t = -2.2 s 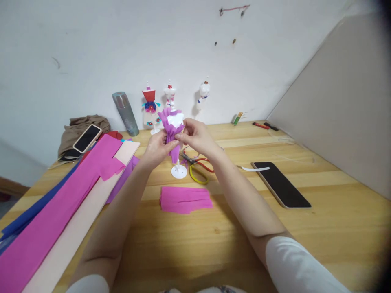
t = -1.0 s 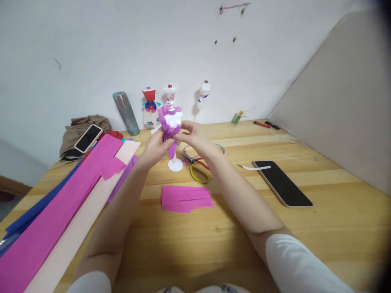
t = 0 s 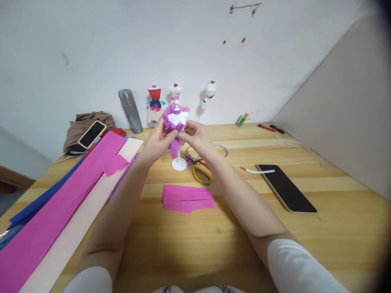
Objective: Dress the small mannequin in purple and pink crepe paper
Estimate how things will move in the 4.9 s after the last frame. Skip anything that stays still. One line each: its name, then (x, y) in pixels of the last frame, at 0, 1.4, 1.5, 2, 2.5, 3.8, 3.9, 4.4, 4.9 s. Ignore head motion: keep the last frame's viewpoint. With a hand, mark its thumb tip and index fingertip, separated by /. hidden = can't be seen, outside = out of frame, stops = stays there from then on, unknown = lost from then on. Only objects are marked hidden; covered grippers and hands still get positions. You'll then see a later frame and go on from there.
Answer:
left hand: (179, 129)/(178, 120) (177, 133)/(176, 129) (178, 135)/(175, 129) (178, 135)/(174, 132) (177, 136)/(174, 130) (177, 136)/(174, 134) (178, 135)/(175, 133) (177, 133)/(177, 131) (179, 132)/(179, 130)
right hand: (173, 134)/(176, 130) (173, 134)/(175, 130) (173, 133)/(175, 130) (174, 134)/(172, 128) (174, 134)/(174, 116) (176, 136)/(174, 132) (177, 136)/(174, 130) stops

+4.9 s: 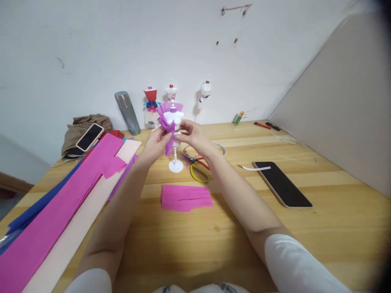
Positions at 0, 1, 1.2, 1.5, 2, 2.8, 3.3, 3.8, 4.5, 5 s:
small white mannequin wrapped in purple crepe paper: (172, 132) (169, 128) (169, 129) (169, 128) (173, 127) (177, 131) (179, 132) (180, 135) (184, 138) (185, 142)
left hand: (175, 133)/(175, 130) (174, 133)/(174, 129) (173, 131)/(173, 126) (174, 132)/(173, 128) (174, 136)/(173, 131) (174, 137)/(175, 137) (174, 138)/(175, 140) (174, 141)/(179, 142) (173, 142)/(181, 143) (179, 143)/(187, 143)
right hand: (173, 137)/(172, 128) (170, 135)/(171, 126) (168, 134)/(170, 115) (167, 133)/(170, 115) (171, 136)/(171, 119) (200, 119)/(180, 113) (188, 119)/(186, 113) (190, 123)/(188, 126) (196, 118)/(193, 119) (190, 127)/(190, 131)

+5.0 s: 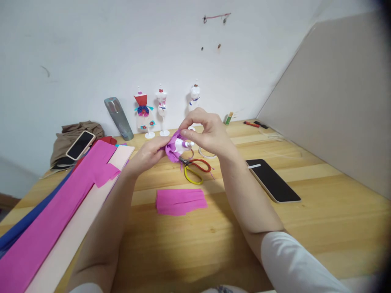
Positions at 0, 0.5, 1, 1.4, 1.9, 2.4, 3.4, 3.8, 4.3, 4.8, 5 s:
small white mannequin wrapped in purple crepe paper: (175, 146) (174, 144) (170, 142) (167, 138) (167, 137) (168, 137) (168, 138) (169, 138) (167, 137) (164, 135) (164, 134)
left hand: (170, 147)/(178, 147) (165, 145)/(170, 150) (165, 142)/(172, 143) (164, 138)/(167, 135) (163, 138)/(167, 133) (164, 137)/(169, 134) (163, 138)/(169, 133) (164, 138)/(169, 134) (163, 137)/(167, 134) (159, 137)/(163, 137) (159, 137)/(162, 139)
right hand: (179, 131)/(179, 135) (171, 143)/(172, 129) (179, 133)/(172, 137) (174, 137)/(175, 139) (168, 142)/(170, 140) (173, 134)/(171, 138) (172, 135)/(170, 135) (178, 133)/(171, 136) (179, 132)/(175, 137) (178, 139)/(171, 140) (174, 135)/(172, 141)

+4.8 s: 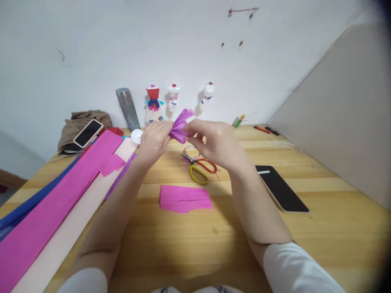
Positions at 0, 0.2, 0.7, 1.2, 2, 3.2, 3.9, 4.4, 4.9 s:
right hand: (191, 135)/(184, 136) (188, 132)/(184, 137) (181, 133)/(177, 135) (181, 133)/(176, 136) (183, 128)/(180, 133) (184, 131)/(177, 133) (183, 141)/(181, 138) (180, 135)/(180, 139) (181, 133)/(178, 135)

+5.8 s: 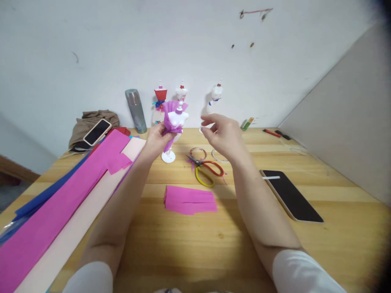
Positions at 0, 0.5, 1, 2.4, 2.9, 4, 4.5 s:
small white mannequin wrapped in purple crepe paper: (173, 128) (173, 131) (176, 131) (183, 141) stops
left hand: (178, 131)/(176, 128) (179, 132)/(174, 126) (181, 131)/(176, 126) (169, 127)/(183, 115) (172, 129)/(173, 133) (168, 128)/(173, 115) (166, 127)/(171, 126)
right hand: (202, 128)/(198, 119) (173, 151)/(172, 141) (180, 153)/(172, 142) (181, 149)/(179, 142) (180, 150)/(177, 141) (179, 150)/(180, 144) (179, 151)/(179, 145)

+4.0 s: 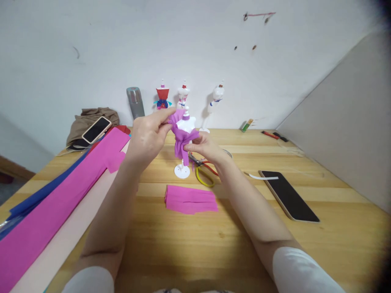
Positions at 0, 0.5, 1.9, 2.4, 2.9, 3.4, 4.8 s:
small white mannequin wrapped in purple crepe paper: (183, 140) (183, 140) (182, 141) (195, 139) (190, 140) (185, 140) (185, 137)
left hand: (172, 127)/(177, 113) (169, 125)/(175, 124) (171, 124)/(177, 113) (160, 120)/(162, 116) (184, 119)/(183, 124) (186, 117)/(181, 118) (171, 121)/(173, 124)
right hand: (181, 149)/(183, 143) (181, 150)/(181, 144) (181, 150)/(180, 144) (199, 140)/(187, 136) (187, 148)/(183, 138) (182, 151)/(181, 143) (181, 144)/(180, 136)

